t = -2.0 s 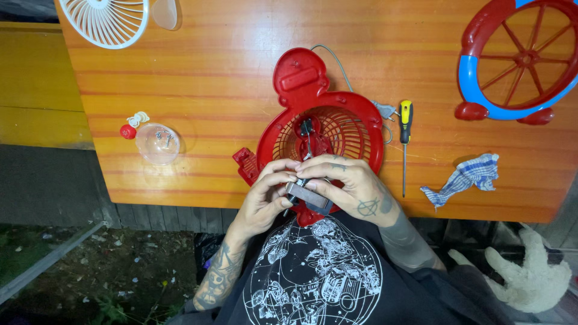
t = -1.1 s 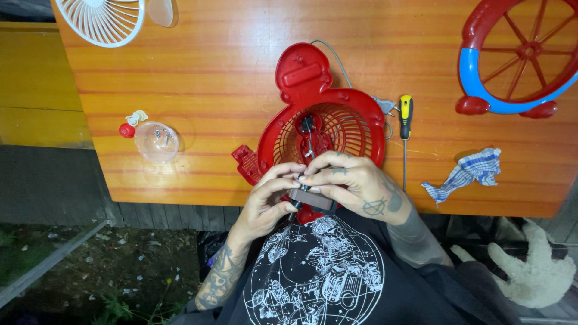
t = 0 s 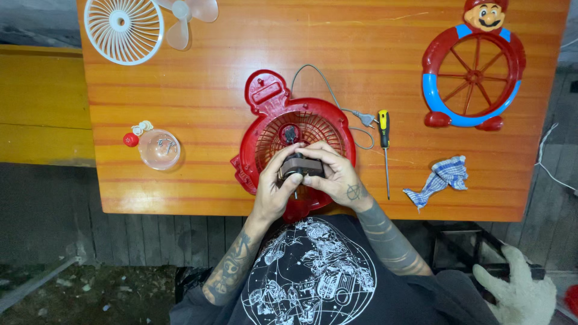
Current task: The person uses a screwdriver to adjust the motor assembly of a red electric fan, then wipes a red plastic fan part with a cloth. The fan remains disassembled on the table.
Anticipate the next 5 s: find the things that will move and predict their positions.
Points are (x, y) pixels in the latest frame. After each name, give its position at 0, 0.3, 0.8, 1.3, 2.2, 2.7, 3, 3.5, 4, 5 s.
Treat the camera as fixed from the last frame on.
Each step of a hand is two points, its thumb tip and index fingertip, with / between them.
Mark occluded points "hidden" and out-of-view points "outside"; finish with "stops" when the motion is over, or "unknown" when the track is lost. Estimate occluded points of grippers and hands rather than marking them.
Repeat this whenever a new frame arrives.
small metal fan motor: (301, 168) (296, 173) (284, 177) (278, 175) (286, 176) stops
yellow and black screwdriver: (385, 143) (385, 143) (385, 143) (385, 143) (394, 226) (334, 219) (327, 218) (332, 220) (332, 224) (330, 230)
left hand: (299, 177)/(297, 148) (291, 178)/(287, 156) (276, 177)/(277, 160) (268, 170)/(274, 163) (274, 167)/(282, 162) (269, 171)/(277, 160) (271, 169)/(277, 158) (272, 170)/(278, 158) stops
right hand: (304, 182)/(298, 152) (296, 186)/(286, 158) (373, 166)/(380, 149) (388, 179)/(412, 167) (400, 241)/(429, 226) (330, 228)/(352, 219) (324, 228)/(345, 219) (328, 231)/(352, 222) (328, 235)/(352, 226) (327, 240)/(350, 232)

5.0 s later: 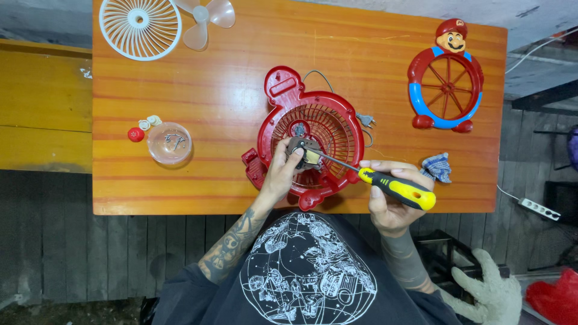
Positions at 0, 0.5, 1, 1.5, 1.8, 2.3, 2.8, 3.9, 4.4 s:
small metal fan motor: (304, 153) (305, 153) (305, 153) (299, 151) (300, 152) (291, 147) stops
yellow and black screwdriver: (374, 178) (378, 178) (381, 178) (373, 178) (386, 179) (377, 178) stops
left hand: (298, 150)/(300, 141) (299, 150)/(300, 141) (299, 151)/(300, 142) (301, 153)/(293, 139) (303, 154)/(295, 140) (297, 150)/(284, 135) stops
right hand: (375, 184)/(400, 170) (379, 185)/(404, 172) (382, 184)/(408, 171) (367, 182)/(424, 175) (387, 172)/(445, 179) (402, 191)/(415, 174) (396, 193)/(414, 172) (399, 188)/(405, 175) (403, 190)/(411, 173)

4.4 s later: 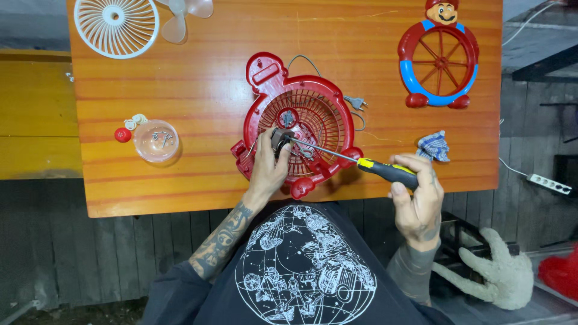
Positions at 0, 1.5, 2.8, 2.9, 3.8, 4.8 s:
small metal fan motor: (282, 142) (256, 150) (283, 150) (285, 148) (281, 149) (276, 148)
yellow and black screwdriver: (371, 167) (403, 140) (384, 120) stops
left hand: (287, 145)/(275, 127) (236, 139)/(261, 133) (295, 165)/(271, 131) (297, 162)/(274, 129) (292, 166)/(265, 146) (258, 144)/(268, 130)
right hand: (394, 175)/(401, 156) (406, 153)/(417, 147) (287, 123)/(280, 107) (282, 124)/(275, 114) (303, 125)/(301, 123) (322, 120)/(319, 121)

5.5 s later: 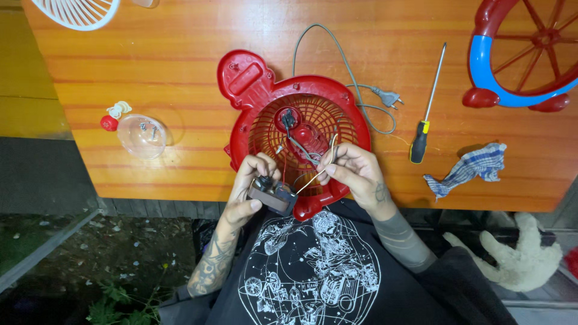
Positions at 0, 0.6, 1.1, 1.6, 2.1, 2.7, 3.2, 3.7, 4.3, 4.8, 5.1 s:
small metal fan motor: (272, 195) (271, 191) (277, 193) (279, 189) (279, 185) (280, 187) (280, 185) (279, 181) (271, 185) (270, 202) (266, 212)
left hand: (257, 204)/(262, 175) (273, 203)/(261, 174) (286, 204)/(269, 177) (289, 195)/(270, 173) (288, 191)/(270, 171) (289, 192)/(269, 172) (290, 189)/(269, 172) (280, 184)/(267, 170) (267, 193)/(261, 169) (279, 217)/(255, 183) (283, 223)/(249, 203)
right hand: (330, 167)/(327, 165) (325, 165)/(324, 160) (309, 155)/(310, 153) (300, 152)/(305, 154) (300, 150)/(304, 151) (310, 153)/(309, 138) (304, 140)/(303, 132) (307, 143)/(307, 130) (287, 196)/(281, 173) (283, 218)/(277, 199) (285, 219)/(279, 211)

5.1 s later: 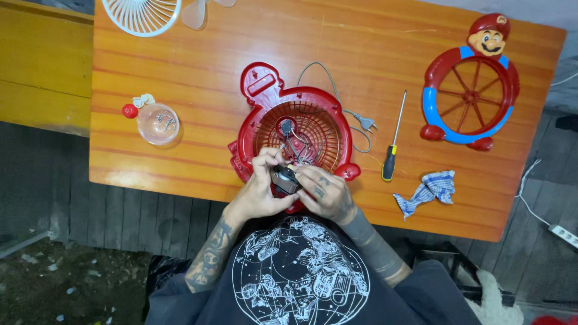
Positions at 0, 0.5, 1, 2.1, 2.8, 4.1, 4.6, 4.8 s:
small metal fan motor: (285, 179) (296, 187) (302, 180) (311, 174) stops
left hand: (296, 195)/(275, 163) (289, 204)/(292, 177) (295, 196)/(294, 176) (299, 192)/(298, 162) (306, 184)/(298, 163) (305, 188)/(302, 162) (292, 174)/(300, 151) (293, 170)/(302, 151)
right hand: (299, 190)/(299, 175) (315, 192)/(311, 184) (319, 183)/(314, 177) (322, 183)/(313, 157) (330, 177)/(314, 153) (325, 186)/(325, 162) stops

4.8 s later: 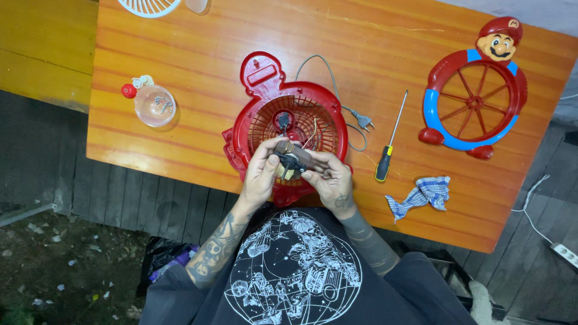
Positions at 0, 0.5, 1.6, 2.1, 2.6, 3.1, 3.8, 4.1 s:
small metal fan motor: (292, 160) (290, 161) (290, 146) (293, 147) (283, 144) (292, 144) stops
yellow and black screwdriver: (387, 153) (387, 153) (387, 153) (387, 153) (387, 153) (380, 152) (428, 181) (307, 156)
left hand: (275, 158)/(286, 140) (288, 173)/(280, 145) (283, 156)/(290, 138) (285, 159)/(279, 134) (268, 160)/(266, 137) (379, 199)/(385, 180) (357, 182)/(370, 159) (201, 154)/(207, 143)
right hand: (305, 173)/(307, 153) (309, 161)/(304, 149) (296, 155)/(294, 145) (301, 158)/(303, 145) (304, 152)/(307, 137) (376, 173)/(396, 162) (427, 214)/(459, 216) (262, 198)/(288, 190)

